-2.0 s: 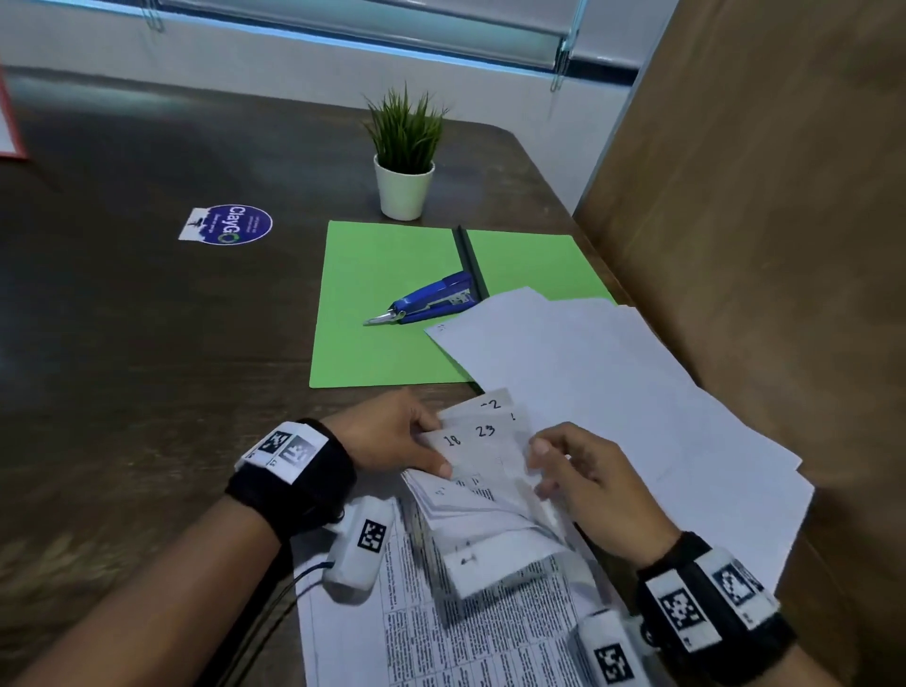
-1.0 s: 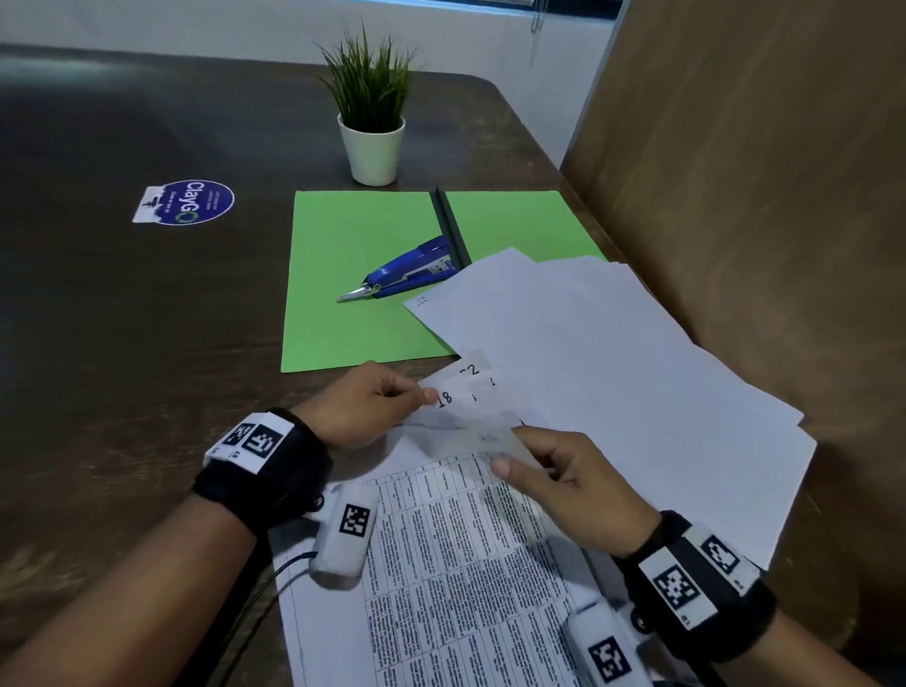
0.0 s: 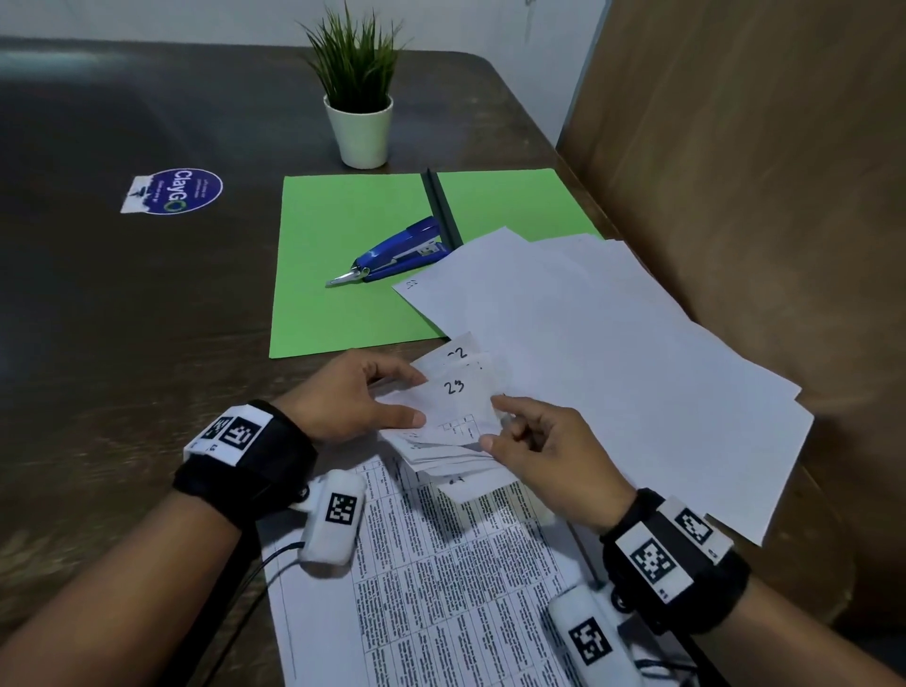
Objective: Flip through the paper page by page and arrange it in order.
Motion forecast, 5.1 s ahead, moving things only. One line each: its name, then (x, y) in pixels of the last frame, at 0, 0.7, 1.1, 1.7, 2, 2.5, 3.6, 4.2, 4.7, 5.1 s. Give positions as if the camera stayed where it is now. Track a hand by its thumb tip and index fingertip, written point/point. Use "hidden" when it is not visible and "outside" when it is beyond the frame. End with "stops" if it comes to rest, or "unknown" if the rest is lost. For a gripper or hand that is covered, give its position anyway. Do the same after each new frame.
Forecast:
left hand: (422, 419)/(430, 388) (418, 420)/(423, 391) (417, 420)/(428, 380) (421, 429)/(430, 384) (418, 364)/(419, 405) (424, 401)/(425, 395) (412, 366)/(402, 371) (409, 393)/(402, 392) (425, 420)/(429, 396) (427, 415)/(432, 395)
right hand: (481, 438)/(484, 397) (496, 420)/(496, 415) (490, 442)/(487, 437) (488, 454)/(492, 461) (486, 411)/(485, 447) (481, 442)/(482, 414) (496, 420)/(515, 435) (489, 420)/(486, 446) (487, 436)/(495, 414) (484, 414)/(488, 442)

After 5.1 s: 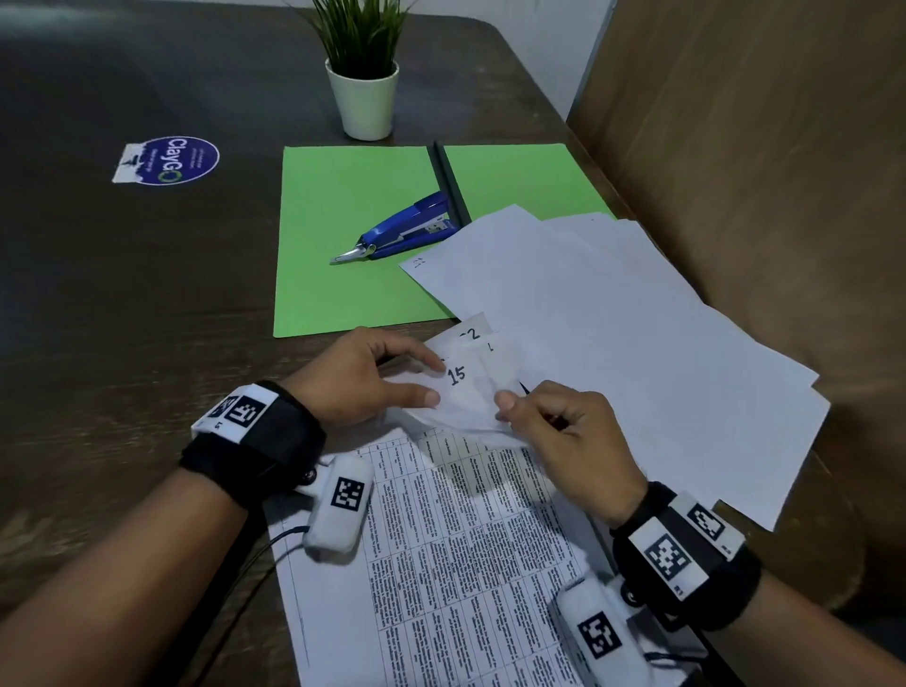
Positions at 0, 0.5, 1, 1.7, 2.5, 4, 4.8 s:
left hand: (439, 397)/(443, 377) (432, 413)/(443, 363) (434, 412)/(435, 389) (435, 419)/(445, 379) (435, 412)/(445, 378) stops
right hand: (500, 397)/(502, 426) (496, 426)/(499, 386) (492, 428)/(498, 426) (489, 440)/(501, 446) (493, 435)/(488, 435) (490, 436)/(490, 436) (482, 437)/(473, 427)

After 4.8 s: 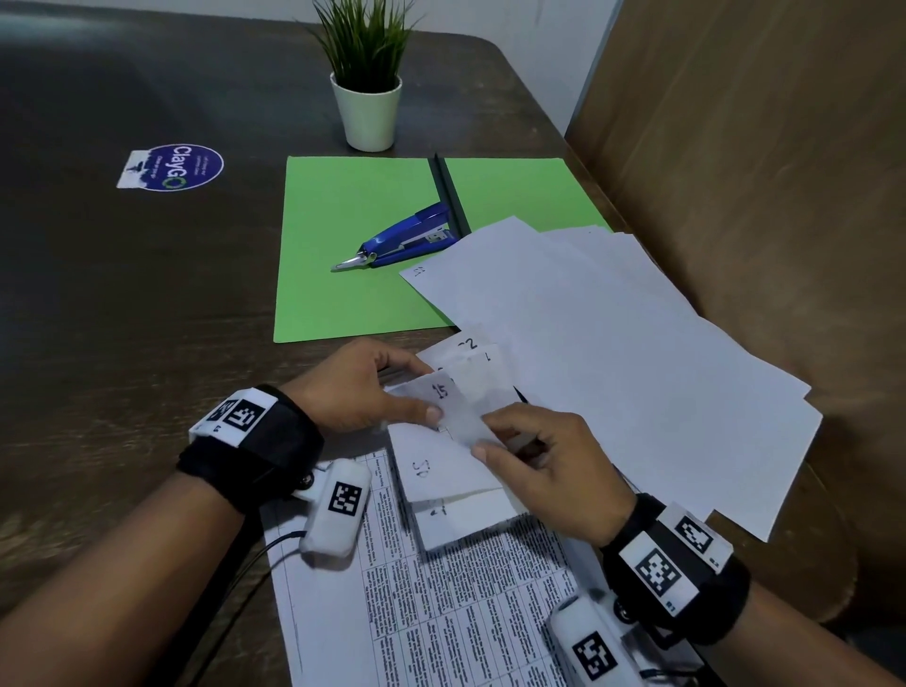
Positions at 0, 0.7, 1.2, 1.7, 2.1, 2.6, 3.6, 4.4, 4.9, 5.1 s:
left hand: (438, 415)/(442, 389) (442, 397)/(445, 386) (432, 429)/(441, 388) (437, 424)/(429, 375) (428, 429)/(430, 410) (428, 429)/(422, 415) (427, 425)/(440, 399) (426, 423)/(436, 382) (416, 422)/(433, 366) (426, 422)/(429, 369)
right hand: (480, 443)/(471, 434) (489, 429)/(494, 451) (486, 446)/(491, 437) (488, 447)/(488, 411) (480, 431)/(481, 411) (472, 445)/(474, 417) (484, 431)/(477, 430) (485, 432)/(473, 435) (469, 452)/(458, 448) (467, 451)/(459, 452)

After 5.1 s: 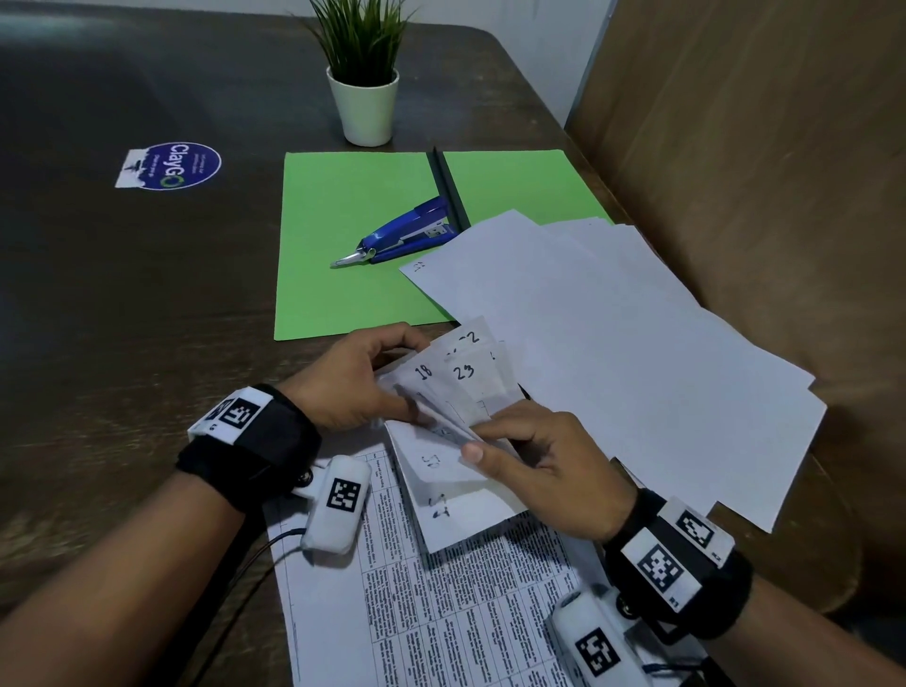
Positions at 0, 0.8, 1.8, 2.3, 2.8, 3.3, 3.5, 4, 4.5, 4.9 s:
left hand: (427, 418)/(430, 364) (431, 430)/(416, 405) (429, 425)/(435, 407) (412, 429)/(441, 394) (405, 445)/(428, 419) (417, 448)/(429, 421) (404, 440)/(421, 415) (416, 447)/(423, 421) (398, 361)/(407, 389) (407, 369)/(398, 381)
right hand: (468, 446)/(461, 447) (484, 429)/(485, 400) (500, 415)/(491, 398) (487, 423)/(503, 365) (482, 442)/(471, 430) (485, 424)/(488, 413) (479, 430)/(478, 401) (465, 443)/(465, 460) (503, 419)/(494, 381) (507, 416)/(514, 423)

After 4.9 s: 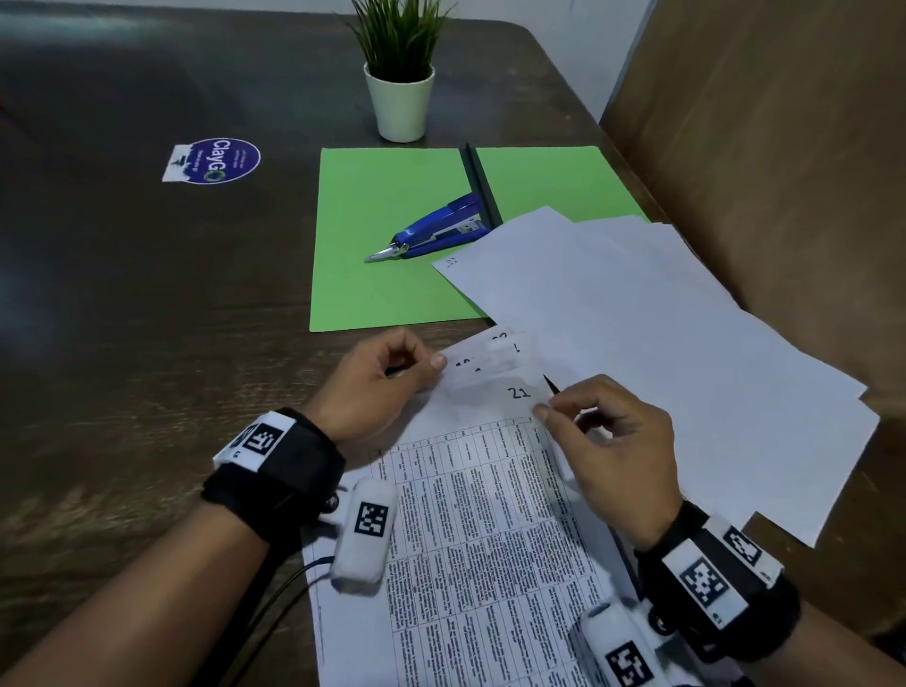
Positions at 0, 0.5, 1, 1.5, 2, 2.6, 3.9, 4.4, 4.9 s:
left hand: (440, 364)/(430, 376) (445, 414)/(432, 383) (449, 380)/(451, 409) (447, 414)/(452, 397) (452, 418)/(451, 373) (449, 421)/(447, 381) (441, 441)/(454, 431) (439, 414)/(436, 407) (433, 380)/(445, 365)
right hand: (540, 414)/(547, 421) (528, 426)/(529, 418) (533, 411)/(529, 418) (514, 440)/(514, 448) (511, 439)/(516, 396) (511, 447)/(515, 440) (511, 421)/(531, 460) (510, 440)/(508, 438) (496, 451)/(503, 476)

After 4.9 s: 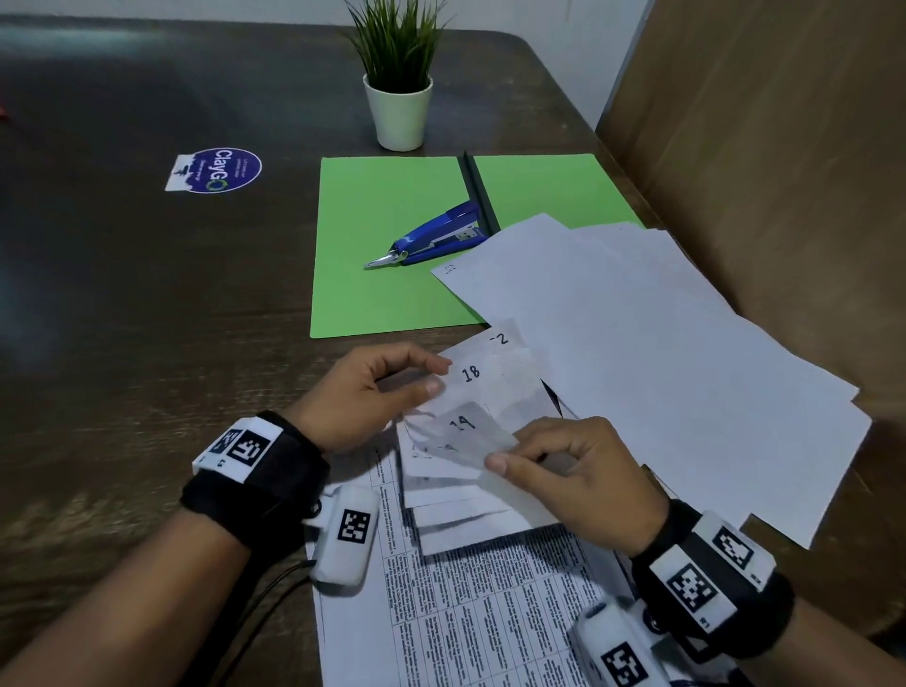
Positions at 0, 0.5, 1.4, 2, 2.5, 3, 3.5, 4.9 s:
left hand: (432, 385)/(443, 370) (426, 420)/(449, 366) (417, 420)/(440, 418) (421, 436)/(445, 418) (417, 438)/(445, 425) (420, 441)/(441, 424) (451, 404)/(454, 374) (444, 422)/(446, 412)
right hand: (494, 455)/(501, 479) (492, 458)/(519, 371) (518, 426)/(522, 440) (508, 418)/(503, 435) (514, 384)/(511, 356) (497, 444)/(512, 456) (506, 388)/(511, 387) (492, 423)/(520, 442)

